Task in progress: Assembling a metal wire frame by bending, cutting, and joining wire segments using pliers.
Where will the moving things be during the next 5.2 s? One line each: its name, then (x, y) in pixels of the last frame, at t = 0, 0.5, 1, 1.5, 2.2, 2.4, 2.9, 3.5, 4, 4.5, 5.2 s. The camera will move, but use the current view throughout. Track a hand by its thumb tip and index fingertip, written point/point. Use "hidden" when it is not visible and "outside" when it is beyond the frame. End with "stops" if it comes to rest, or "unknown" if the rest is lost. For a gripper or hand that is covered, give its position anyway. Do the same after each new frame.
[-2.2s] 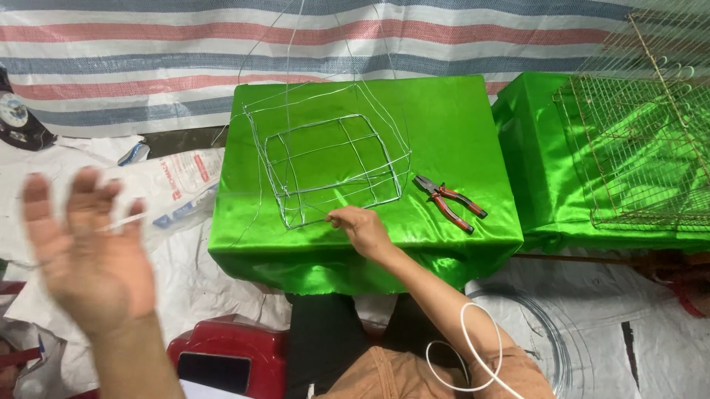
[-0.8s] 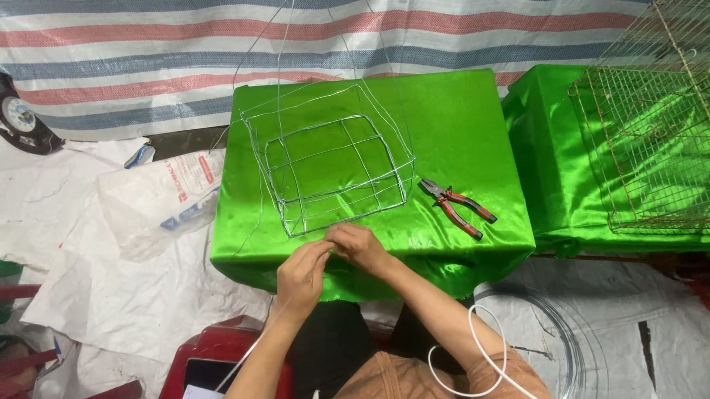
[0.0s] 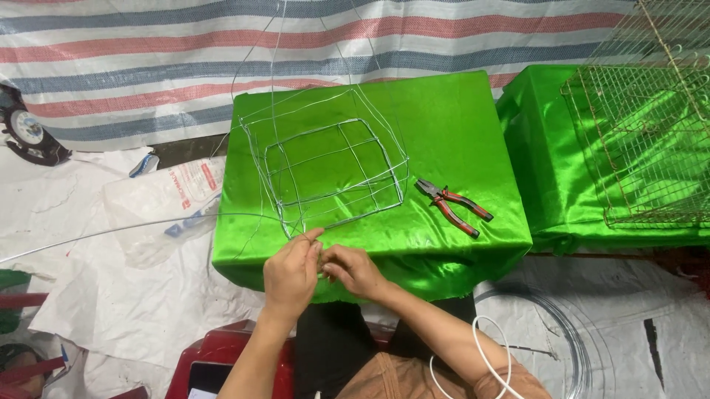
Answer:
long loose wire strand: (183, 219) (190, 196) (180, 246) (226, 234) (225, 273) (231, 281) (211, 231) (209, 185) (311, 213) (415, 233) (462, 255)
left hand: (318, 242)/(318, 245) (286, 224)/(292, 208) (279, 223)/(286, 217) (275, 218)/(283, 212) (314, 211)/(310, 197) (316, 217)/(311, 195) (308, 209)/(296, 178) (298, 193)/(300, 179) (304, 195)/(305, 191) (307, 207)/(311, 202) (331, 219)/(309, 198)
right hand: (323, 265)/(320, 264) (331, 272)/(324, 266) (330, 230)/(324, 229) (326, 206)/(322, 206) (327, 216)/(322, 214) (325, 223)/(321, 218) (337, 252)/(326, 235) (413, 300)/(393, 272) (547, 355)/(520, 339) (389, 249)/(390, 226) (371, 210)/(356, 191)

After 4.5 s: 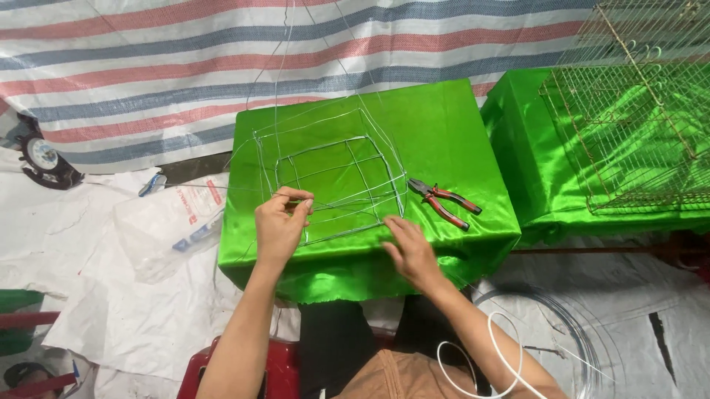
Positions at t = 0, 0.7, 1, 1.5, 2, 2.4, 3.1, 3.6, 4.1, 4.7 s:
box-shaped wire frame: (333, 174) (330, 159) (334, 163) stops
long loose wire strand: (408, 224) (455, 246) (383, 196) (293, 140) stops
left hand: (307, 204)/(311, 200) (330, 216)/(308, 194) (314, 218)/(318, 211) (319, 213)/(317, 203) (320, 213)/(323, 204) (320, 212)/(323, 203) (321, 211)/(323, 203) (319, 212)/(322, 205) (321, 215)/(322, 206) (324, 215)/(323, 211)
right hand: (386, 245)/(386, 223) (368, 210)/(354, 192) (354, 218)/(342, 208) (350, 244)/(339, 236) (352, 258)/(343, 252) (349, 256)/(340, 250) (357, 271)/(347, 266) (349, 266)/(352, 266) (332, 228)/(323, 222) (332, 224)/(322, 219)

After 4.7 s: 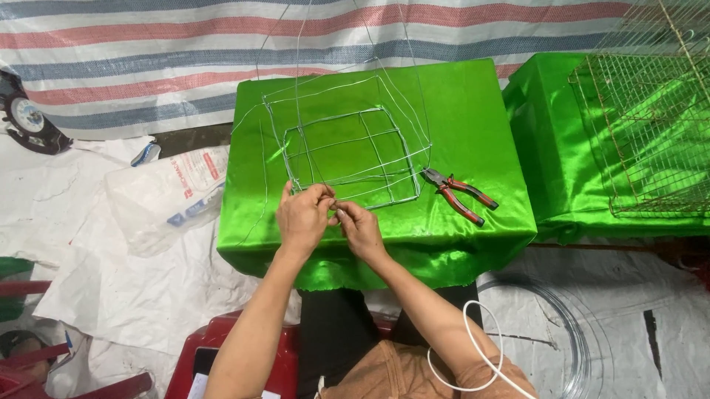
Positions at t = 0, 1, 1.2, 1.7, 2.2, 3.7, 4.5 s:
long loose wire strand: (298, 116) (531, 251) (532, 267) (528, 286) (532, 284) (476, 115) (436, 92)
left hand: (331, 202)/(331, 197) (338, 195)/(342, 198) (318, 210)/(327, 194) (335, 210)/(346, 204) (340, 212)/(344, 199) (361, 206)/(367, 204) (351, 204)/(357, 211)
right hand: (340, 212)/(329, 206) (355, 206)/(358, 214) (358, 212)/(357, 217) (342, 224)/(341, 223) (342, 220)/(341, 228) (360, 179)/(378, 187) (345, 187)/(351, 189)

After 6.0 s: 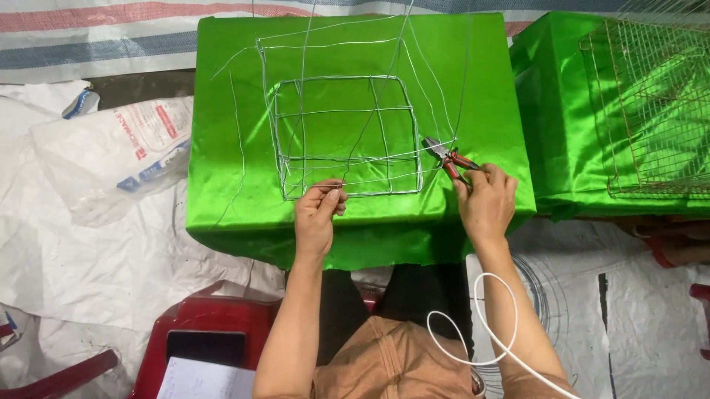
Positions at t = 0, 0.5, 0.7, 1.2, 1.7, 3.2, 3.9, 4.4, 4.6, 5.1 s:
long loose wire strand: (377, 100) (372, 98) (372, 97) (379, 105) (385, 107) (394, 101) (447, 106) (401, 98) (384, 87) (366, 65)
red and black pliers: (451, 162) (465, 161) (505, 191) (369, 234) (354, 225) (386, 236) (411, 191) (469, 147) (458, 152) (464, 161)
left hand: (336, 190)/(340, 180) (323, 183)/(342, 182) (323, 183)/(344, 182) (323, 183)/(347, 186) (325, 181)/(350, 185) (332, 182)/(343, 178) (348, 192)/(347, 187) stops
right hand: (454, 187)/(464, 178) (470, 176)/(484, 179) (494, 214)/(494, 213) (382, 283)/(357, 257) (368, 274)/(345, 248) (387, 273)/(374, 255) (430, 202)/(426, 196) (456, 172)/(468, 168) (456, 166)/(469, 157) (356, 131)/(353, 130)

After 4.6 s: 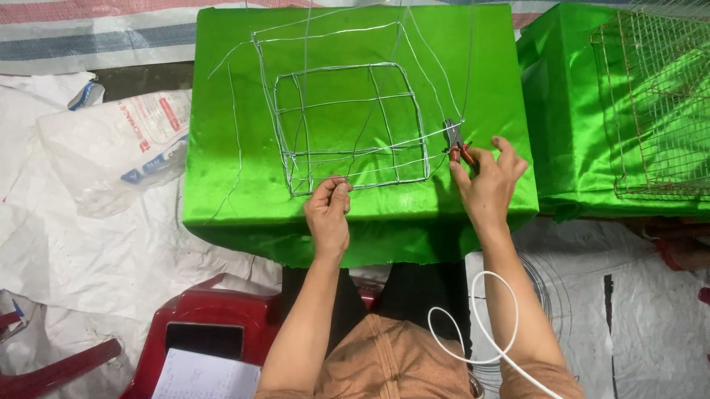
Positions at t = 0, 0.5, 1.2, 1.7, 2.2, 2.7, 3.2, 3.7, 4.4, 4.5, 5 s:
long loose wire strand: (383, 83) (363, 61) (376, 49) (350, 51) (365, 51) (361, 49) (356, 48) (344, 43) (392, 8) (399, 5) outside
left hand: (344, 185)/(346, 181) (346, 185)/(349, 180) (347, 165)/(351, 171) (352, 168)/(360, 176) (352, 170)/(359, 180) (353, 170)/(360, 175) (361, 171)/(368, 172) (355, 171)/(361, 181) (357, 173)/(362, 169) (356, 170)/(353, 156) (379, 146)/(380, 143)
right hand: (457, 166)/(470, 157) (350, 129)/(346, 128) (352, 133)/(347, 138) (346, 158)/(354, 159) (349, 164)/(364, 161) (353, 150)/(352, 149) (357, 132)/(358, 137) (358, 166)/(363, 153) (369, 117)/(365, 114) (371, 118)/(368, 118) (402, 31)/outside

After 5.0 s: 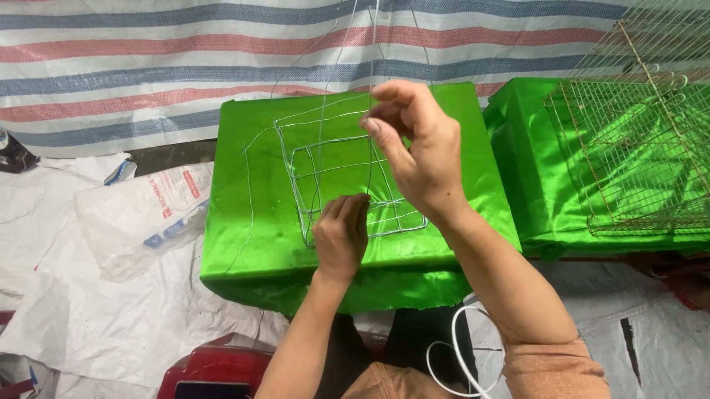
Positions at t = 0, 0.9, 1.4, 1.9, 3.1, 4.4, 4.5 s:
long loose wire strand: (372, 78) (342, 84) (345, 126) (340, 127) (337, 134) (341, 139) (341, 140)
left hand: (366, 200)/(367, 197) (363, 199)/(363, 186) (361, 208)/(361, 207) (360, 203)/(362, 211) (325, 254)/(330, 247) (349, 231)/(346, 235) (352, 228)/(347, 231)
right hand: (367, 121)/(373, 92) (359, 116)/(359, 72) (365, 245)/(361, 230) (354, 231)/(353, 224) (352, 231)/(349, 216) (353, 204)/(351, 187) (359, 212)/(355, 199)

